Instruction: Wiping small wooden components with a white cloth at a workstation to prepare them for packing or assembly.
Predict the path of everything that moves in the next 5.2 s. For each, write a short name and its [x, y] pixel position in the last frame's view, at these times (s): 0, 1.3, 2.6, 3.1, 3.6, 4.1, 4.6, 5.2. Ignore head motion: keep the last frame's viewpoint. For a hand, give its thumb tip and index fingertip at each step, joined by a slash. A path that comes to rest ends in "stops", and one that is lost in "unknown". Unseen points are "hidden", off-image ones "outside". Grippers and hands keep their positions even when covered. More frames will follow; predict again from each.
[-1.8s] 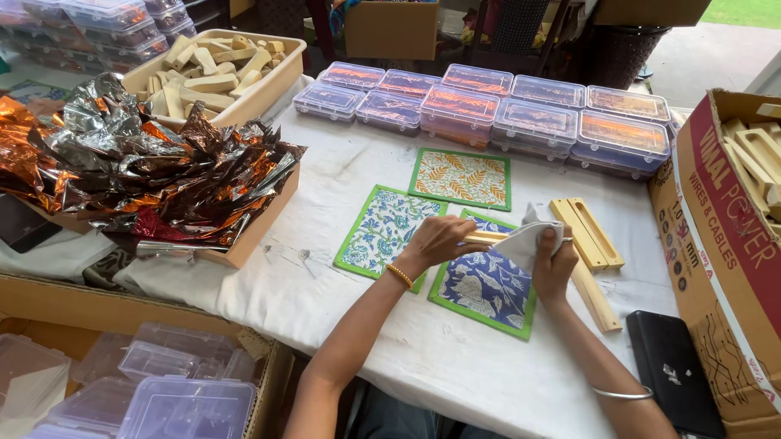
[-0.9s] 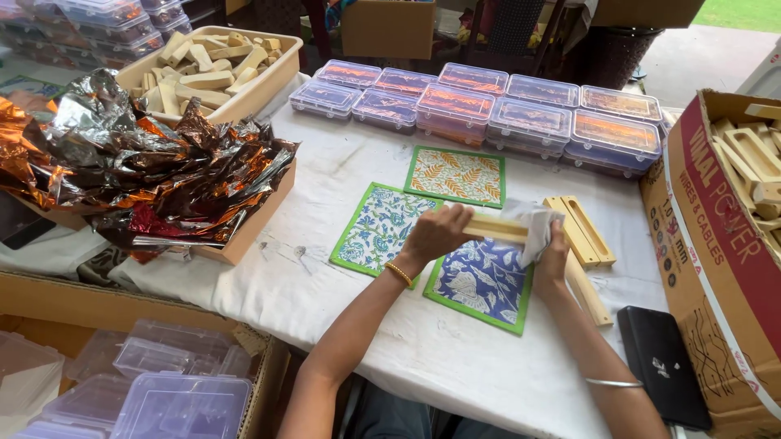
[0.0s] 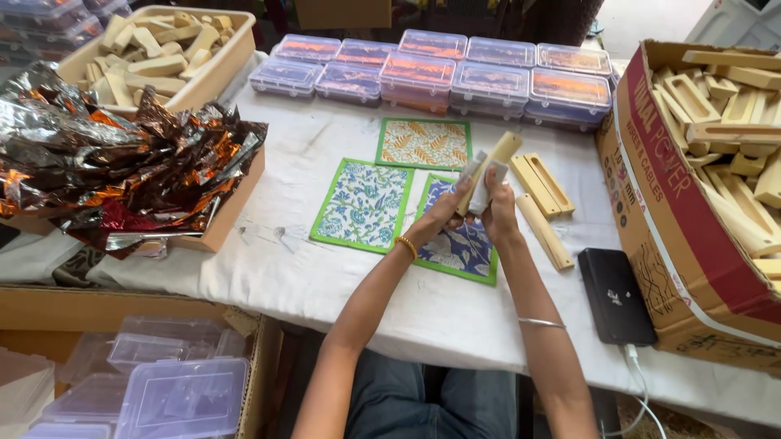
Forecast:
white cloth: [483, 187] [506, 193] [493, 205] [535, 202] [492, 200] [533, 201] [507, 204] [495, 204]
slotted wooden piece: [487, 173] [485, 196] [506, 198] [517, 210] [507, 187] [511, 206] [514, 197] [511, 190]
left hand: [466, 181]/[469, 214] [484, 205]/[475, 222] [482, 214]/[471, 203] [488, 226]/[478, 222] [474, 219]/[459, 219] [488, 221]/[470, 214] [489, 224]/[471, 218] [483, 218]/[476, 202]
right hand: [494, 170]/[476, 174] [520, 170]/[511, 169] [500, 179]/[491, 188] [560, 171]/[546, 183] [481, 181]/[481, 188] [545, 173]/[539, 183] [508, 175]/[507, 183] [484, 184]/[484, 192]

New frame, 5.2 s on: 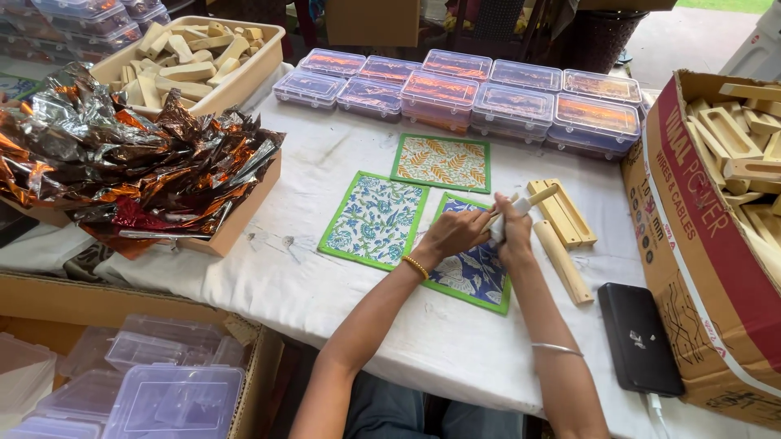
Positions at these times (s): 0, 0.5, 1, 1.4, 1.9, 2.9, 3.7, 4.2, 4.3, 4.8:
white cloth: [506, 218] [531, 222] [552, 225] [503, 222] [538, 225] [505, 225] [497, 222] [498, 221] [501, 224] [511, 210]
slotted wooden piece: [524, 205] [511, 223] [514, 228] [521, 206] [514, 222] [524, 210] [511, 205] [514, 204] [520, 205] [532, 204]
left hand: [494, 231]/[488, 215] [488, 214]/[483, 239] [488, 222]/[481, 246] [487, 220]/[478, 244] [491, 232]/[481, 229] [493, 240]/[476, 236] outside unknown
right hand: [496, 198]/[496, 206] [541, 194]/[535, 201] [560, 194]/[559, 202] [493, 197]/[495, 200] [549, 195]/[549, 202] [507, 200]/[508, 202] [484, 204]/[490, 204] [488, 205]/[491, 204] [499, 199]/[495, 202] [534, 193]/[515, 194]

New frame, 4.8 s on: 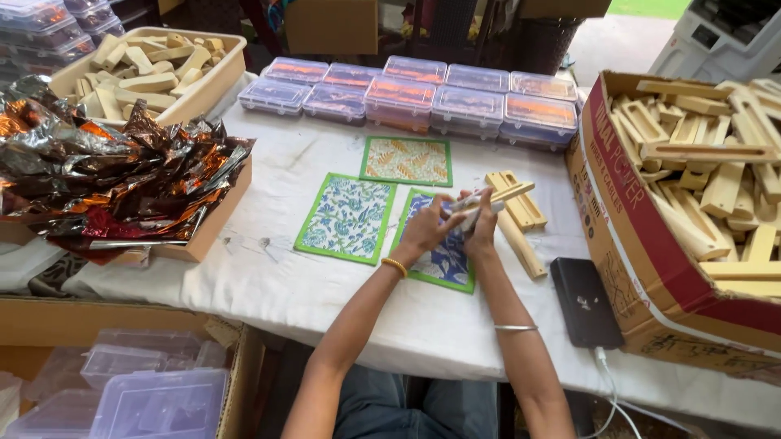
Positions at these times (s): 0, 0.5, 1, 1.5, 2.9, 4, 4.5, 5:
white cloth: [473, 209] [469, 209] [466, 205] [497, 209] [473, 212] [483, 214] [475, 218] [509, 213]
slotted wooden piece: [492, 201] [482, 196] [473, 193] [458, 207] [441, 214] [447, 215] [471, 204] [479, 218]
left hand: [466, 221]/[451, 207] [448, 212]/[446, 200] [454, 222]/[442, 202] [432, 207]/[428, 194] [413, 430]/[407, 419] [450, 260]/[450, 246] [453, 219]/[441, 201] [458, 247]/[439, 226]
right hand: [493, 191]/[476, 193] [483, 186]/[474, 184] [456, 191]/[455, 193] [494, 187]/[493, 192] [456, 201]/[462, 204] [467, 202]/[471, 202] [487, 190]/[479, 191] [526, 187]/[513, 195]

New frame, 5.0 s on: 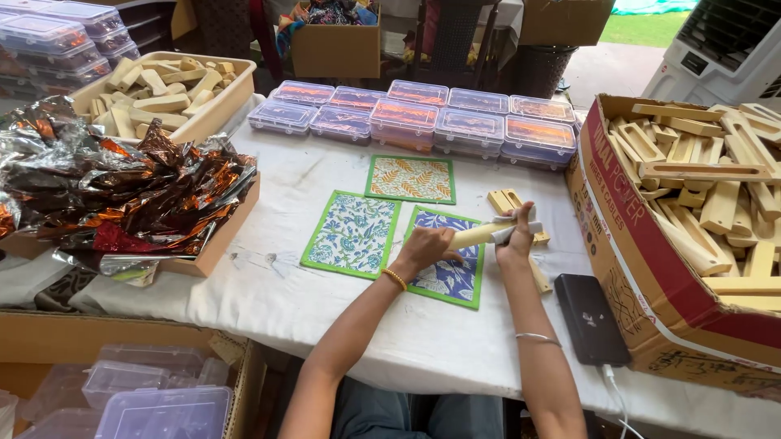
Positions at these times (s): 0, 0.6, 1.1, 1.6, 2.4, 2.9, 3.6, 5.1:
white cloth: [512, 229] [500, 232] [472, 230] [497, 230] [479, 232] [510, 233] [501, 223] [447, 255]
slotted wooden piece: [483, 233] [486, 236] [488, 214] [492, 224] [482, 223] [479, 233] [463, 224] [450, 208]
left hand: [463, 261]/[444, 241] [460, 251]/[450, 240] [455, 242]/[441, 242] [459, 234]/[458, 259] [456, 236]/[453, 264] [450, 229]/[450, 254] [430, 211]/[434, 233] [437, 210]/[444, 216]
right hand: [529, 204]/[516, 211] [523, 204]/[507, 216] [469, 205]/[467, 214] [510, 203]/[498, 211] [479, 208]/[475, 220] [514, 208]/[507, 217] [494, 210]/[495, 216] [448, 243]/[452, 230]

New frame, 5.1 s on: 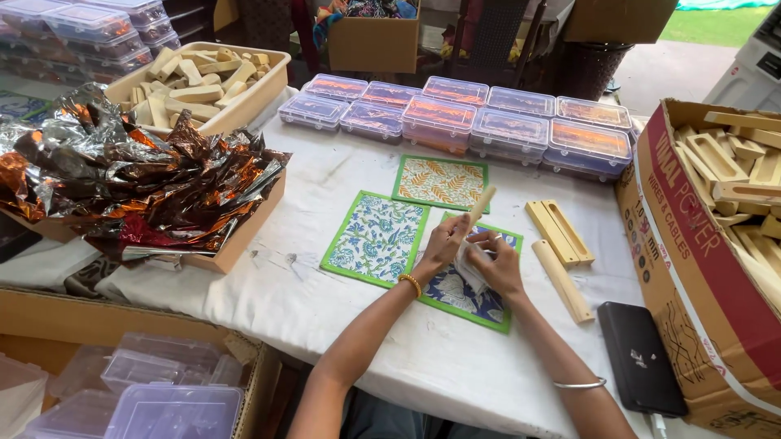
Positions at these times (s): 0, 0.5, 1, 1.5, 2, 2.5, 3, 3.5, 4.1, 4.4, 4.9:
white cloth: [471, 261] [462, 268] [463, 264] [474, 260] [486, 255] [496, 249] [504, 243] [507, 240] [507, 233] [509, 242] [510, 244]
slotted wooden piece: [476, 212] [471, 223] [472, 224] [479, 222] [484, 226] [487, 228] [452, 215] [472, 224] [475, 242] [479, 249] [470, 260]
left hand: [462, 214]/[469, 219] [463, 219]/[462, 243] [467, 223]/[466, 241] [473, 228]/[471, 234] [481, 234]/[479, 233] [483, 236]/[480, 237] [456, 213]/[461, 222] [472, 231]/[473, 223] [476, 238]/[472, 256] [485, 249]/[473, 260] [484, 253]/[469, 281]
right hand: [472, 248]/[477, 235] [463, 253]/[468, 243] [465, 250]/[471, 245] [475, 244]/[484, 241] [489, 240]/[497, 238] [500, 235]/[508, 233] [519, 228]/[519, 225] [512, 231]/[509, 224] [535, 227]/[515, 211] [521, 228]/[510, 221] [513, 231]/[506, 235]

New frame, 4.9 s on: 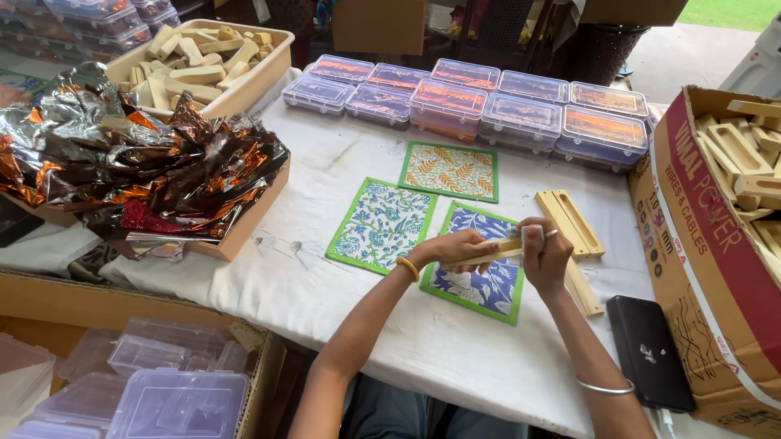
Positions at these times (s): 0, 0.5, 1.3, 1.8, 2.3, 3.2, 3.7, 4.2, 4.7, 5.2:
white cloth: [528, 238] [518, 239] [536, 216] [559, 228] [544, 236] [523, 231] [490, 223] [499, 230] [512, 233] [468, 233]
slotted wooden piece: [488, 252] [493, 248] [375, 198] stops
slotted wooden piece: [578, 283] [578, 283] [578, 283] [578, 283] [578, 280] [490, 225] [473, 221] [485, 227] [487, 226] [494, 234]
left hand: [501, 246]/[483, 274] [494, 250]/[469, 254] [417, 189]/[418, 174] [454, 211]/[448, 203] [454, 219]/[449, 212] [470, 221]/[468, 211] [467, 231]/[462, 211] [475, 245]/[478, 216] [469, 242]/[474, 218] [467, 246]/[475, 224]
right hand: [533, 224]/[524, 228] [513, 228]/[514, 230] [528, 223]/[531, 214] [554, 234]/[571, 225] [538, 245]/[555, 241] [518, 219]/[552, 208] [509, 225]/[504, 206] [511, 233]/[506, 228] [510, 242]/[507, 232] [483, 236]/[477, 236]

